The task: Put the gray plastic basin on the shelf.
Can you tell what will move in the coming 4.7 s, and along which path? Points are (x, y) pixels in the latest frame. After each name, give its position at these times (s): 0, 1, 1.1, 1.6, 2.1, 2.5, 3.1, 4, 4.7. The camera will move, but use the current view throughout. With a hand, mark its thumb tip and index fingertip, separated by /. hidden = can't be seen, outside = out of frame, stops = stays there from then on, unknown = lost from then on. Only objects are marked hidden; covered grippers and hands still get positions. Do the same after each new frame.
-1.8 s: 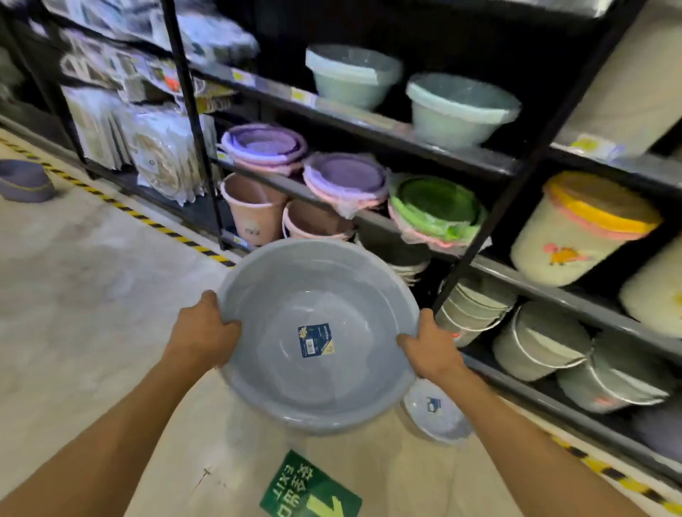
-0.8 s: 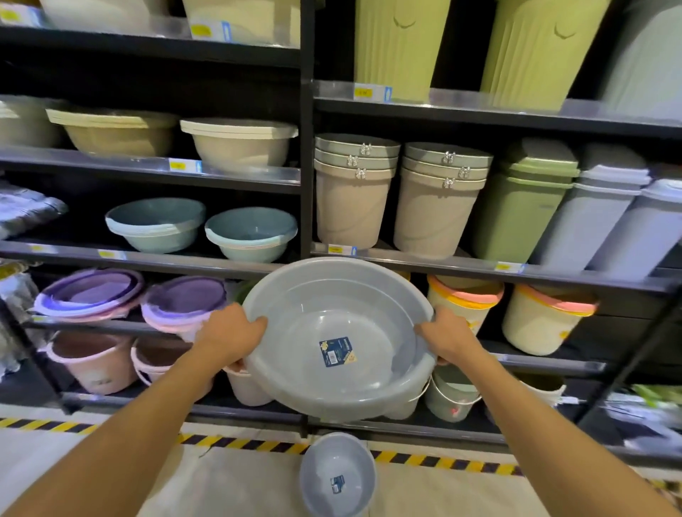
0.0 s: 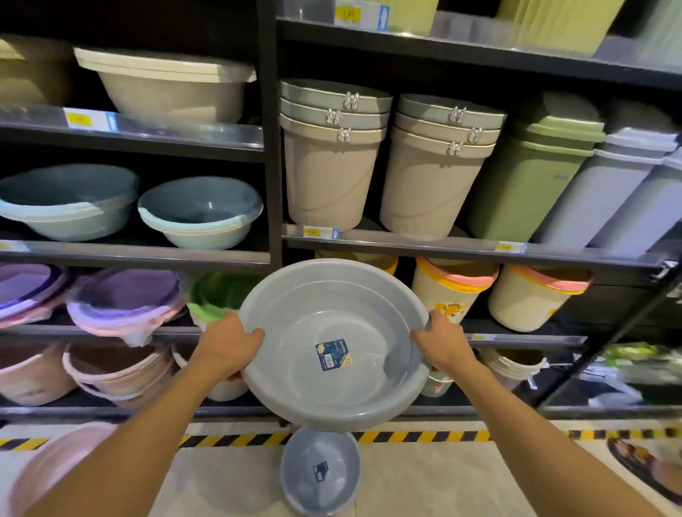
gray plastic basin: (335, 342) (327, 431) (326, 440) (321, 467) (322, 469) (320, 467) (256, 416) (0, 422) outside
left hand: (261, 328)/(252, 327) (280, 431)/(271, 433) (282, 438)/(274, 441) (284, 467)/(275, 468) (288, 467)/(280, 465) (283, 464)/(278, 461) (191, 440)/(180, 435) outside outside
right hand: (412, 330)/(418, 325) (373, 423)/(379, 420) (368, 434)/(374, 425) (357, 464)/(362, 456) (354, 467)/(361, 460) (354, 464)/(356, 451) (305, 389)/(304, 374) (106, 344)/(101, 328) (55, 322)/(58, 313)

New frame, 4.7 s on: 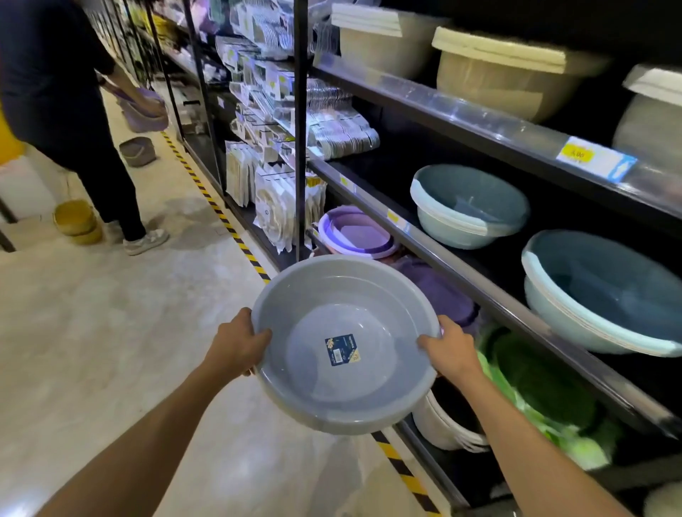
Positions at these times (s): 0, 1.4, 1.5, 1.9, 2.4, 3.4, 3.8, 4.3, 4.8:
gray plastic basin: (346, 342) (320, 343) (320, 353) (317, 379) (314, 379) (312, 379) (312, 378) (300, 354) (274, 240)
left hand: (265, 332)/(256, 332) (280, 339)/(275, 340) (280, 350)/(275, 349) (283, 374)/(280, 375) (282, 374)/(278, 375) (290, 391)/(285, 384) (286, 390)/(285, 385) (274, 363)/(270, 364) (231, 247)/(229, 263)
right hand: (422, 340)/(425, 330) (352, 342)/(356, 335) (350, 352)/(353, 346) (347, 378)/(348, 375) (343, 377)/(346, 373) (334, 389)/(337, 384) (335, 388)/(336, 381) (328, 364)/(328, 357) (316, 245)/(320, 243)

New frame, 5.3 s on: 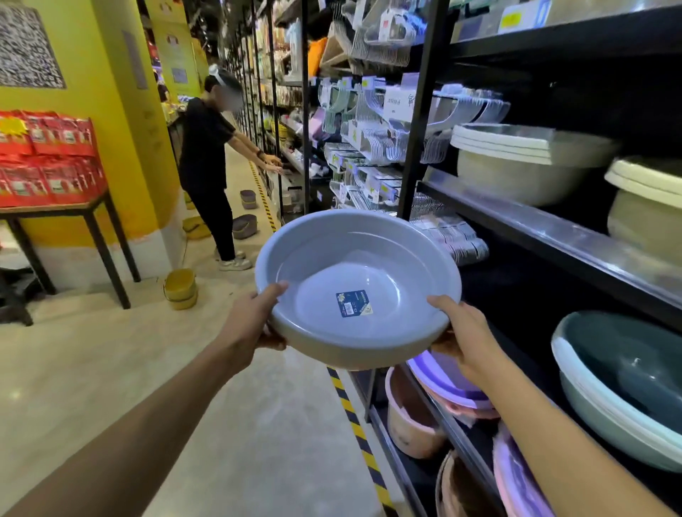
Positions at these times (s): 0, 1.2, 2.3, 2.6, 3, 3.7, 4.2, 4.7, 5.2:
gray plastic basin: (358, 288) (344, 231) (390, 245) (405, 252) (424, 260) (462, 257) (477, 266) (483, 272) (478, 267)
pink plastic basin: hidden hidden hidden hidden hidden (436, 281) (451, 290) (458, 295) (454, 290)
left hand: (286, 283)/(289, 301) (299, 225)/(298, 245) (354, 224)/(353, 245) (369, 229)/(371, 246) (391, 237)/(390, 251) (437, 230)/(436, 247) (448, 238)/(448, 254) (456, 249)/(453, 261) (449, 245)/(447, 258)
right hand: (427, 300)/(427, 304) (389, 239)/(390, 243) (424, 268)/(432, 276) (439, 279)/(449, 284) (456, 285)/(464, 288) (494, 272)/(495, 286) (506, 278)/(514, 301) (517, 286)/(514, 305) (507, 289)/(516, 311)

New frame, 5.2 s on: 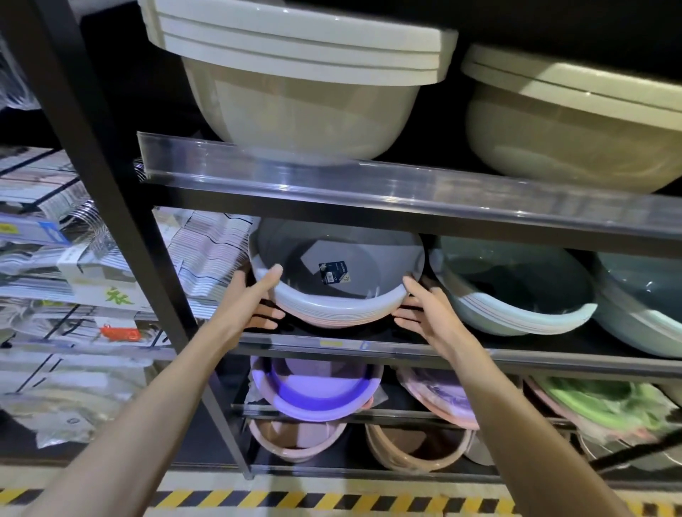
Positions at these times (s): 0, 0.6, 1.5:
left hand: (282, 268)/(266, 276) (308, 314)/(258, 268) (313, 297)/(262, 266)
right hand: (402, 279)/(404, 289) (366, 318)/(400, 290) (364, 299)/(396, 303)

